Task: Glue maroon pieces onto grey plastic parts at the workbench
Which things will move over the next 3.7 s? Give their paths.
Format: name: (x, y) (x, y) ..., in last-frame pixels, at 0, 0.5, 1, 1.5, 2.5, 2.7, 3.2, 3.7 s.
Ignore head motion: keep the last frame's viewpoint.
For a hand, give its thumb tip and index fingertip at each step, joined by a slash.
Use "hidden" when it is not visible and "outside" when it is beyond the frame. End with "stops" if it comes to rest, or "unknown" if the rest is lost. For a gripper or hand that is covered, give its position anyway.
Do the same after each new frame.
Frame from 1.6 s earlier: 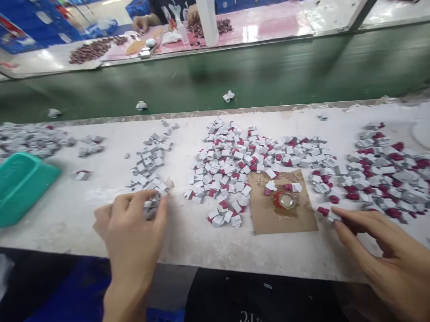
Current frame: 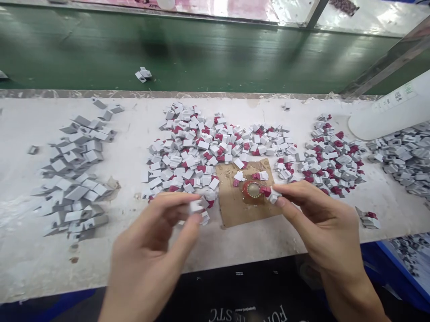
grey plastic part with maroon piece: (271, 194) (275, 196) (265, 206) (264, 169) (232, 85) (230, 79) stops
small grey plastic part: (197, 207) (255, 194) (251, 204) (248, 167) (227, 88) (226, 82) stops
grey plastic part with maroon piece: hidden hidden hidden hidden (325, 102) (329, 106) (270, 266) hidden
left hand: (199, 210)/(196, 202) (265, 197)/(266, 192) (259, 206)/(266, 203) (256, 161)/(263, 162) (261, 79)/(257, 74) (292, 103)/(296, 92) (273, 281)/(274, 273) (76, 243)/(84, 224)
right hand: (276, 197)/(271, 190) (281, 198)/(278, 188) (269, 207)/(263, 199) (296, 175)/(288, 162) (324, 85)/(315, 105) (354, 71)/(308, 108) (274, 283)/(268, 248) unknown

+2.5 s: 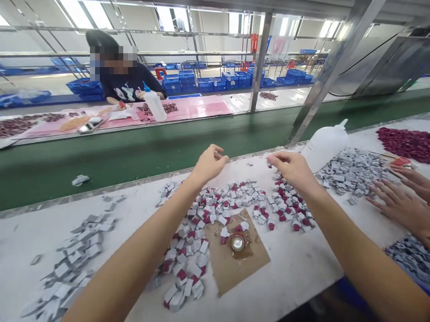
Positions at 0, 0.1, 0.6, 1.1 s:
grey plastic part with maroon piece: (270, 163) (263, 175) (258, 319) hidden
left hand: (228, 157)/(225, 153) (245, 175)/(246, 168) outside outside
right hand: (264, 155)/(266, 164) (262, 164)/(257, 174) outside/(256, 301) unknown

